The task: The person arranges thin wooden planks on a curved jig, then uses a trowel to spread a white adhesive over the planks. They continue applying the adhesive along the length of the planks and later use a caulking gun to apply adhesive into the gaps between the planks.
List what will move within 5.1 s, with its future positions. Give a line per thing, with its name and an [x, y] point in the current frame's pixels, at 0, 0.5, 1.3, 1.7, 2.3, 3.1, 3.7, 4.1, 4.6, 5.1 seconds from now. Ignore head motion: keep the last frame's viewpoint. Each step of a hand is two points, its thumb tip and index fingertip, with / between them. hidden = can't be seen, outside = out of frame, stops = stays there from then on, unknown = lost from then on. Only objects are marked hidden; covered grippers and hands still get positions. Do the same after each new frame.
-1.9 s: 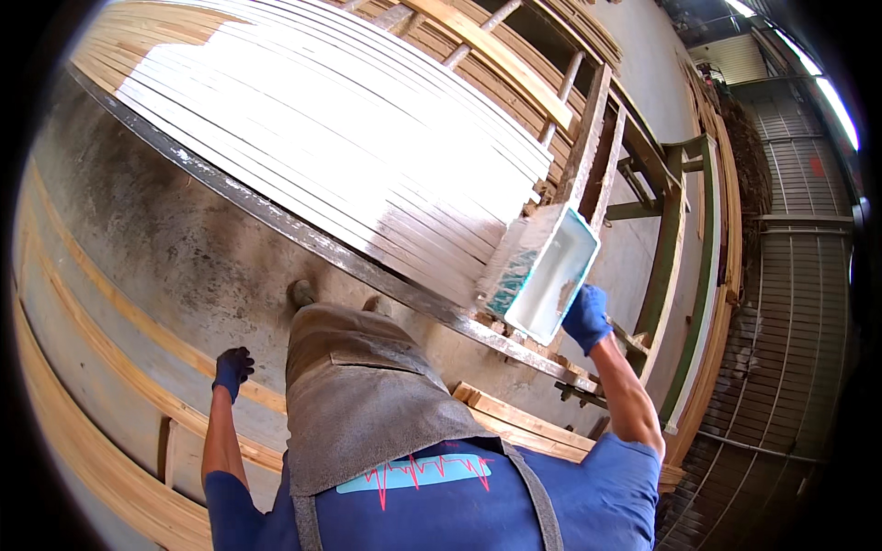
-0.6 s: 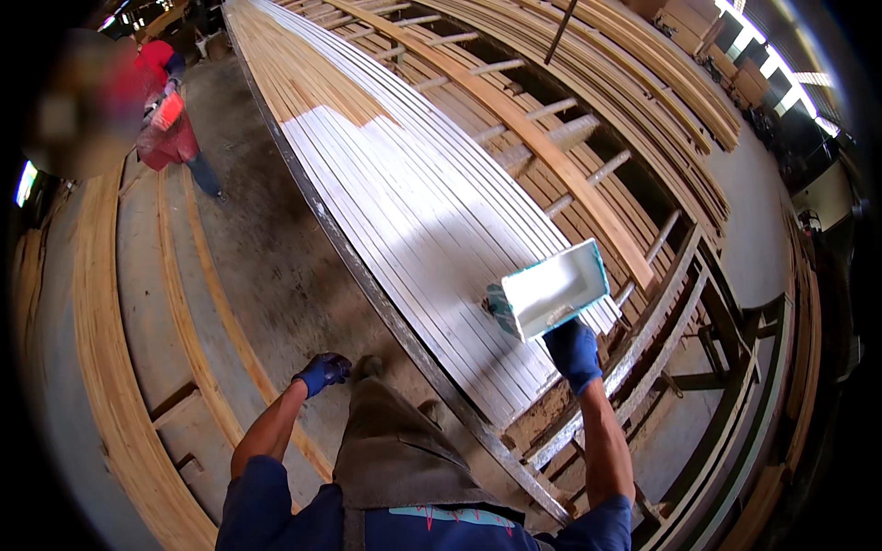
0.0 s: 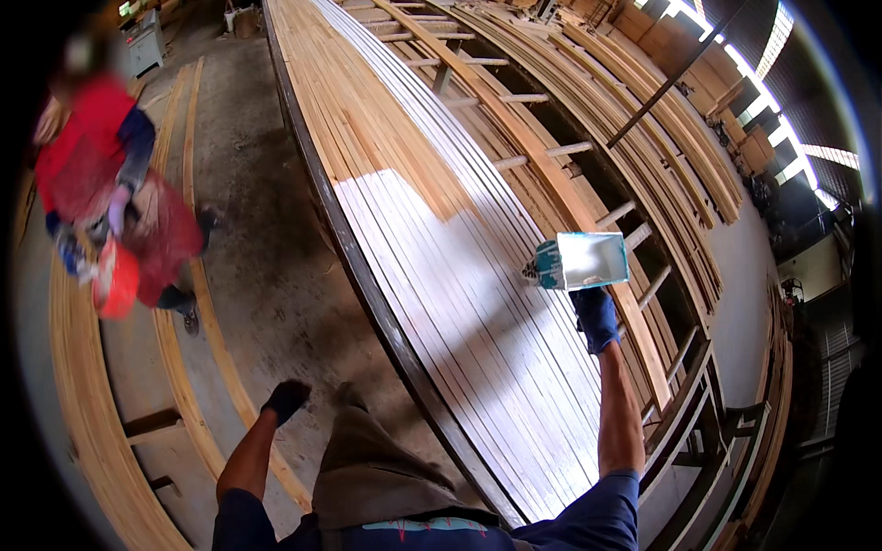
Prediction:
teal and white glue applicator box: [580, 262] [513, 240] [356, 27] [325, 4] [308, 3] [383, 135] [450, 261] [376, 172] [310, 38] [378, 112]
left hand: [307, 396]/[303, 400] [269, 358]/[277, 366] [235, 168]/[239, 170] [200, 169]/[200, 171] [225, 105]/[227, 109] [251, 143]/[252, 151] [217, 185]/[215, 192] [205, 192]/[204, 199] [205, 165]/[205, 166] [202, 168]/[206, 169]
right hand: [583, 296]/[583, 303] [510, 267]/[513, 266] [358, 35]/[360, 38] [326, 12]/[327, 14] [306, 15]/[308, 15] [375, 141]/[378, 145] [437, 278]/[439, 290] [365, 181]/[368, 183] [309, 51]/[311, 54] [354, 121]/[356, 126]

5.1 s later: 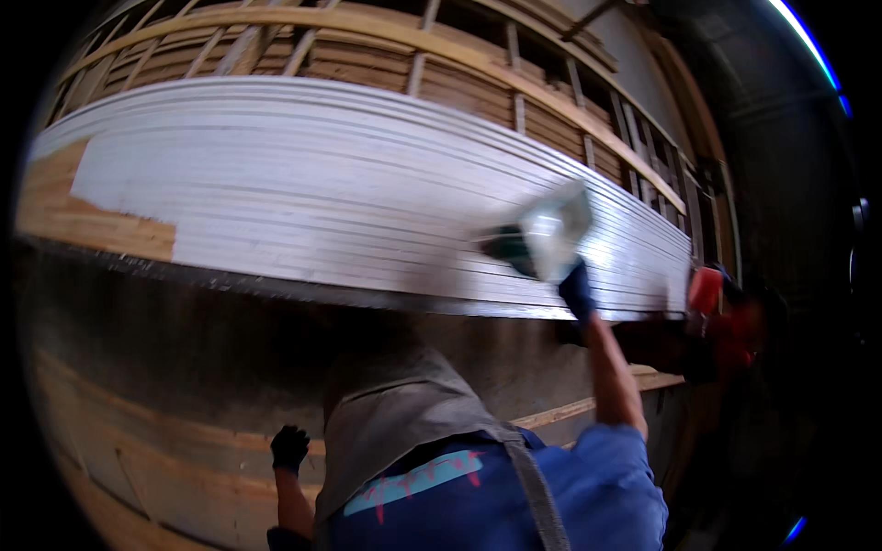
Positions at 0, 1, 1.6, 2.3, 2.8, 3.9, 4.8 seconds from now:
teal and white glue applicator box: [544, 233] [208, 169] [484, 154] [404, 122] [450, 206] [96, 184] [44, 196]
left hand: [305, 444]/[305, 439] [217, 393]/[226, 394] [254, 428]/[255, 428] [202, 413]/[202, 416] [193, 382]/[199, 384] [171, 408]/[176, 406] [62, 343]/[65, 343]
right hand: [545, 264]/[542, 264] [254, 194]/[259, 197] [475, 184]/[477, 191] [402, 157]/[412, 157] [452, 249]/[455, 250] [102, 199]/[107, 195] [48, 211]/[51, 213]

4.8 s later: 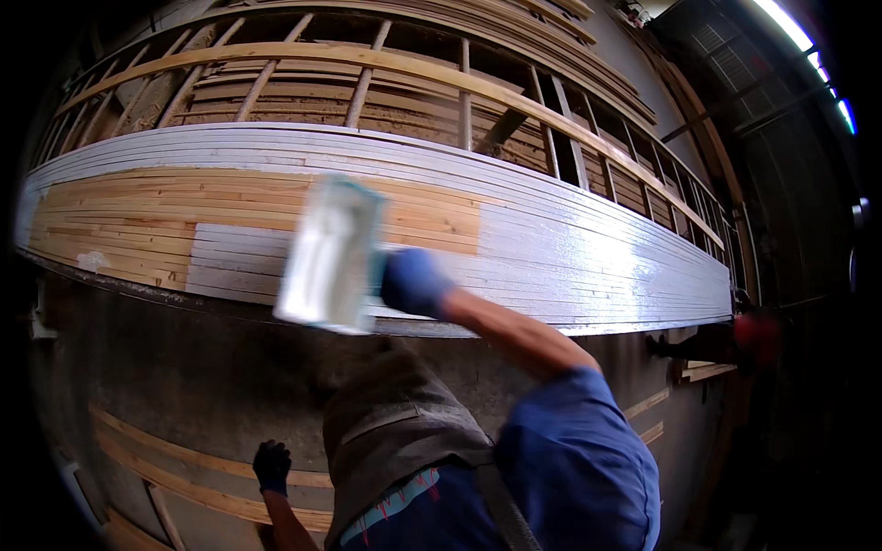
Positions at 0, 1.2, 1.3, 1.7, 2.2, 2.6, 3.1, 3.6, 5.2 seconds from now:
teal and white glue applicator box: [332, 255] [169, 142] [116, 165] [52, 208] [272, 216] [561, 261] [373, 133] [401, 152] [366, 221]
left hand: [267, 444]/[273, 442] [232, 425]/[237, 427] [228, 438]/[234, 437] [225, 465]/[242, 463] [202, 417]/[208, 421] [241, 421]/[248, 426] [234, 442]/[240, 443] [227, 427]/[230, 430] [221, 431]/[225, 435]
right hand: [383, 284]/[391, 286] [178, 148]/[189, 145] [127, 169]/[136, 165] [64, 218]/[65, 215] [296, 233]/[308, 237] [573, 286]/[577, 286] [380, 150]/[386, 150] [421, 180]/[427, 174] [372, 257]/[374, 247]

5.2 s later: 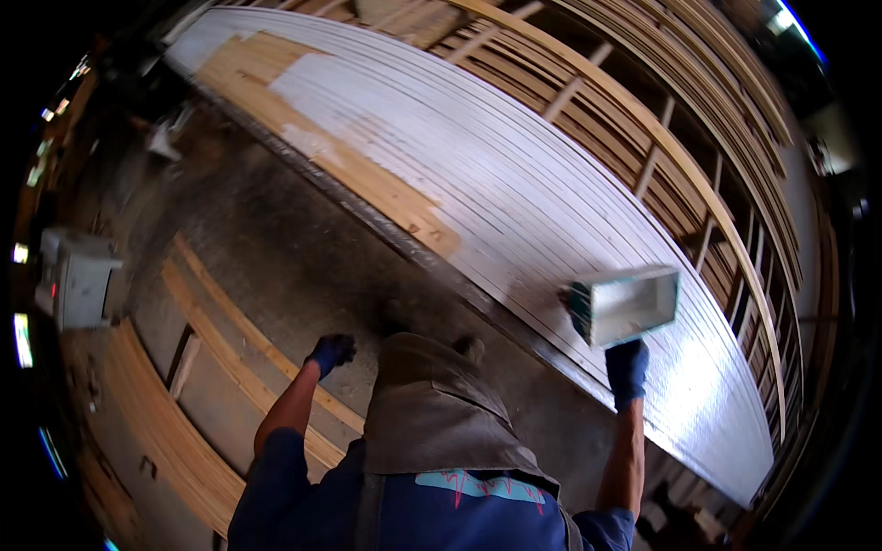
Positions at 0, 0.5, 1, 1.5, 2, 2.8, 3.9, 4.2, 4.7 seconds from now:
teal and white glue applicator box: [624, 306] [543, 281] [365, 120] [466, 110] [361, 69] [379, 108] [386, 108] [346, 89] [389, 138]
left hand: [352, 351]/[352, 355] [328, 420]/[335, 429] [268, 322]/[277, 319] [278, 345]/[278, 347] [262, 303]/[265, 307] [249, 110]/[249, 94] [259, 118]/[263, 102] stops
right hand: [614, 334]/[617, 326] [550, 318]/[553, 317] [376, 147]/[383, 145] [473, 144]/[480, 146] [371, 96]/[380, 98] [381, 134]/[388, 137] [384, 137]/[390, 137] [350, 115]/[358, 117] [388, 168]/[387, 164]

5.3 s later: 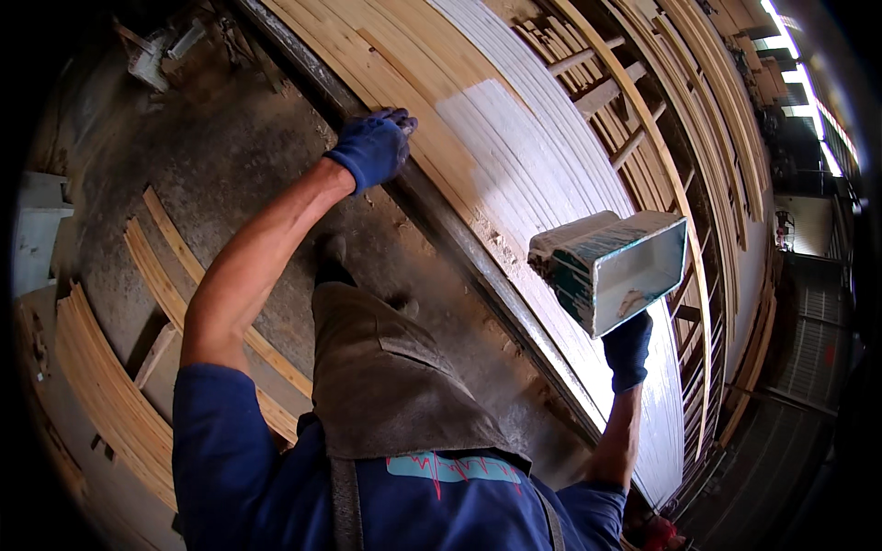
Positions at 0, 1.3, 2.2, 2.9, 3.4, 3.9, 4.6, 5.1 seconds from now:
teal and white glue applicator box: [615, 271] outside [543, 124] outside [489, 121] [566, 130] [517, 80] outside
left hand: [405, 144]/[415, 121] [231, 276]/[236, 273] [233, 262]/[238, 270] [201, 240]/[210, 246] [212, 187]/[222, 191] [205, 252]/[209, 254] [221, 296]/[226, 305] [158, 232]/[164, 235]
right hand: [602, 312]/[606, 310] outside [548, 147]/[549, 152] outside [494, 145]/[494, 154] [559, 150]/[563, 159] [523, 101]/[533, 100] outside

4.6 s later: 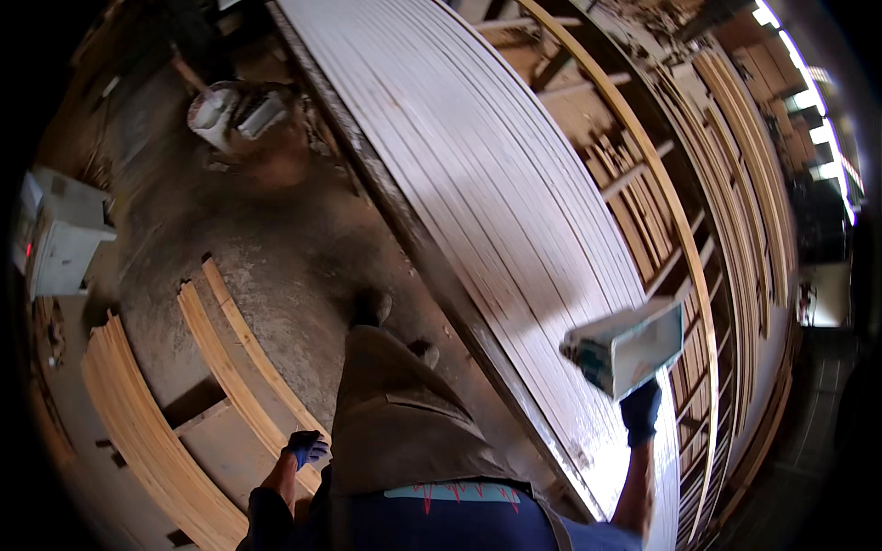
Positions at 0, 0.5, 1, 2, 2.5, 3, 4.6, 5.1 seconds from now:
teal and white glue applicator box: [627, 347] [503, 129] [434, 71] [259, 63] [278, 110] [269, 127] hidden hidden
bunch of thin white-coated planks: hidden hidden hidden hidden hidden hidden [426, 32] [507, 163]
left hand: [320, 432]/[323, 437] [246, 361]/[252, 363] [235, 328]/[237, 328] [203, 227]/[210, 230] [176, 290]/[185, 301] [171, 284]/[179, 292] outside outside
right hand: [627, 375]/[633, 371] [497, 168]/[506, 169] [438, 99]/[449, 106] [250, 79]/[259, 74] [275, 128]/[279, 122] [269, 139]/[274, 139] [496, 88]/[496, 109] [547, 40]/[545, 52]

